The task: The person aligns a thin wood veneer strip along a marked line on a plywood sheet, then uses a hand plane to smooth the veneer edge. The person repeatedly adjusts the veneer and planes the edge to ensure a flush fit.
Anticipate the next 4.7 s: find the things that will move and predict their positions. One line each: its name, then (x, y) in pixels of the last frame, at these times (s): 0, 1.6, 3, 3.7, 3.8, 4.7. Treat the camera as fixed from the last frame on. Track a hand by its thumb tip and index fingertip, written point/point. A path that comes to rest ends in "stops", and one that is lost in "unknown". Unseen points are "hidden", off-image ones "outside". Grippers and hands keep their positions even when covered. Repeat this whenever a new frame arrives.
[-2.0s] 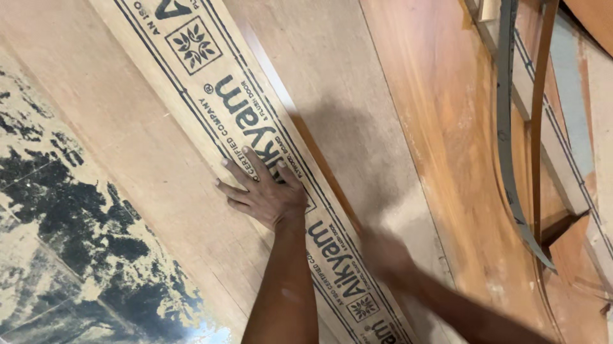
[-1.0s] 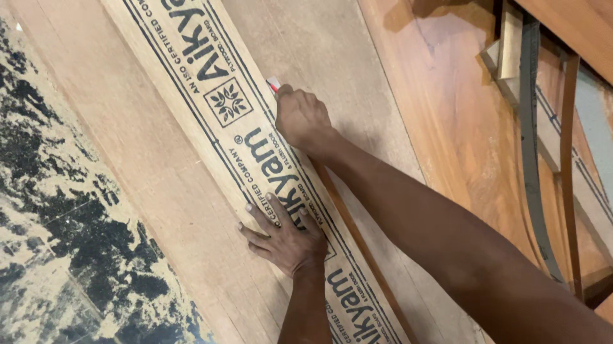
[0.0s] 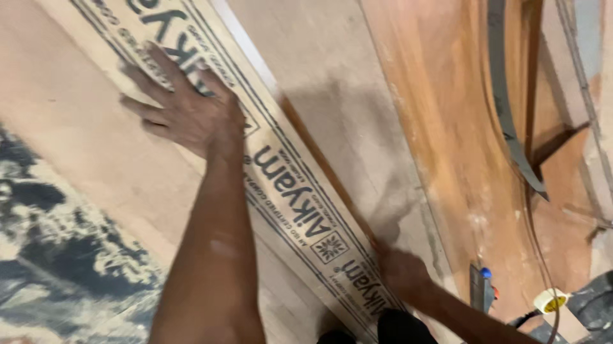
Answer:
red-handled scoring cutter: hidden (357, 199) (424, 313) (439, 342) (438, 342) (406, 300)
left hand: (199, 62)/(145, 45) (263, 130)/(220, 102) (362, 276)/(326, 231) (350, 261)/(316, 222) (351, 261)/(317, 222) (362, 272)/(328, 231)
right hand: (388, 265)/(387, 249) (362, 219)/(358, 206) (434, 326)/(428, 315) outside/(441, 340) outside (418, 316)/(414, 304)

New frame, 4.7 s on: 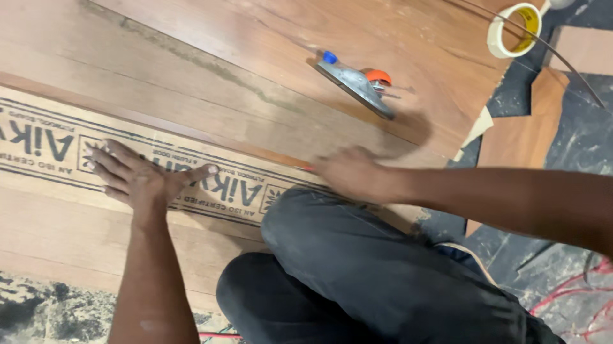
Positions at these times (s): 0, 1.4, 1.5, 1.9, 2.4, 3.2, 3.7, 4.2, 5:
red-handled scoring cutter: (310, 169) (310, 156) (306, 151) (305, 151) (305, 158) (352, 173) (200, 118) (205, 139) (84, 51)
thin brown veneer strip: (182, 131) (201, 131) (205, 125) (202, 125) (201, 124) (192, 133) (131, 120) (126, 128) outside
left hand: (207, 168)/(102, 145) (296, 157)/(286, 149) (295, 155)/(287, 145) (290, 154)/(284, 140) (292, 152)/(285, 144) (290, 161)/(284, 147) (294, 160)/(288, 149) (281, 178)/(277, 169) (140, 134)/(143, 120)
right hand: (336, 178)/(327, 169) (321, 151)/(325, 155) (319, 151)/(322, 152) (315, 149)/(319, 150) (334, 165)/(329, 160) (360, 172)/(356, 169) (216, 115)/(219, 116) (223, 139)/(223, 139) (88, 58)/(98, 57)

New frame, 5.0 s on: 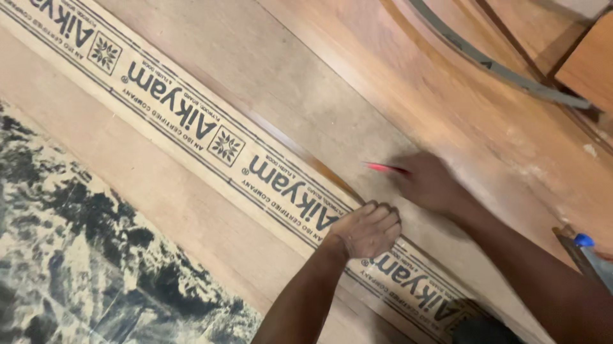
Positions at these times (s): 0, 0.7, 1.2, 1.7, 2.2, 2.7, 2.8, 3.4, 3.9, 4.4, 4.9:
red-handled scoring cutter: (381, 168) (301, 148) (302, 141) (298, 150) (202, 68) (182, 51) (168, 47) (148, 31) (147, 30) (123, 31) (356, 201)
thin brown veneer strip: (330, 177) (294, 154) (249, 101) (243, 121) (155, 51) (138, 46) (129, 44) (117, 38) (111, 33) (101, 42) (213, 122)
left hand: (389, 239)/(392, 226) (388, 241)/(398, 229) (377, 229)/(385, 217) (280, 151)/(274, 134) (282, 157)/(276, 133) (284, 157)/(284, 132) (283, 155)/(284, 133) (281, 152)/(281, 132) (280, 150)/(279, 131) stops
right hand: (387, 178)/(385, 173) (317, 148)/(319, 153) (321, 159)/(310, 149) (319, 167)/(311, 155) (223, 75)/(226, 77) (207, 62)/(213, 74) (197, 54)/(201, 63) (174, 40)/(183, 51) (170, 38)/(174, 47) (155, 43)/(165, 50) (346, 212)/(355, 190)

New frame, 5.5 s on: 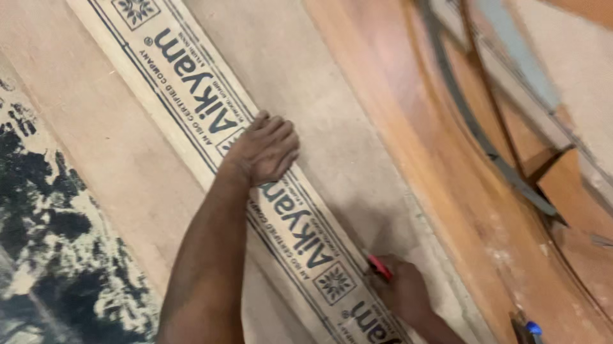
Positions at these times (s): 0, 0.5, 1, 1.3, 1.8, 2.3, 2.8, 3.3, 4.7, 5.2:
red-handled scoring cutter: (379, 267) outside hidden outside outside outside stops
long plywood plank printed Aikyam: (216, 115) (216, 115) (216, 115) (216, 115) (216, 115) outside outside outside outside outside
thin brown veneer strip: (330, 215) outside outside outside outside outside stops
left hand: (295, 153)/(288, 144) outside unknown
right hand: (370, 280)/(371, 268) outside unknown

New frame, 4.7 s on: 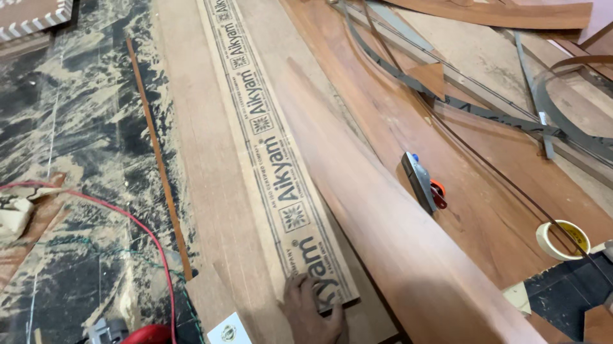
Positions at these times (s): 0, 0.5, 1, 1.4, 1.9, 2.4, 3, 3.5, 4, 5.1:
long plywood plank printed Aikyam: (263, 134) (329, 271) stops
wide veneer sheet with angled ends: (402, 234) (423, 229) (446, 224) (420, 197) (292, 199) (280, 150) (287, 164) (279, 153) (273, 142) (281, 143)
left hand: (337, 307)/(315, 281) (425, 339)/(416, 318) outside/(475, 323) (382, 239)/(380, 223) (288, 249)/(267, 233) (288, 245)/(271, 230) (282, 228)/(271, 206) stops

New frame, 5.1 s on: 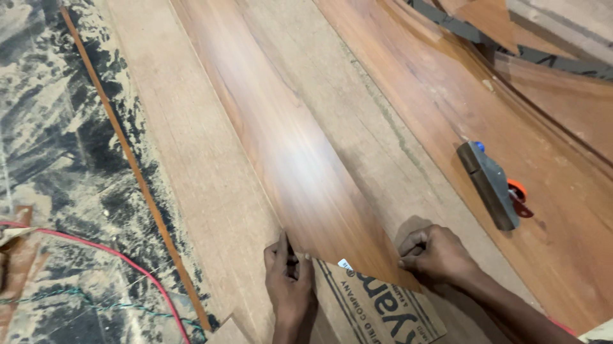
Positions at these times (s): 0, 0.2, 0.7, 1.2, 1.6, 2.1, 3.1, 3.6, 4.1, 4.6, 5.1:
wide veneer sheet with angled ends: (287, 143) (287, 143) (283, 142) (279, 137) (292, 151) (301, 157) (297, 154) (276, 129) (263, 98) (230, 45) (225, 21)
left hand: (308, 256)/(288, 228) (305, 255)/(285, 231) (305, 258)/(287, 233) (301, 243)/(283, 231) (302, 245)/(288, 232) (301, 244)/(288, 230) (298, 242)/(286, 230) (295, 240)/(286, 242) (279, 191)/(271, 191) (196, 44)/(191, 48) (197, 43)/(193, 47)
right hand: (405, 263)/(409, 259) (398, 260)/(402, 258) (398, 253)/(390, 234) (396, 252)/(383, 236) (403, 252)/(392, 239) (400, 252)/(388, 234) (399, 246)/(389, 228) (396, 240)/(390, 231) (363, 164)/(368, 163) (242, 9)/outside (246, 14)/(244, 2)

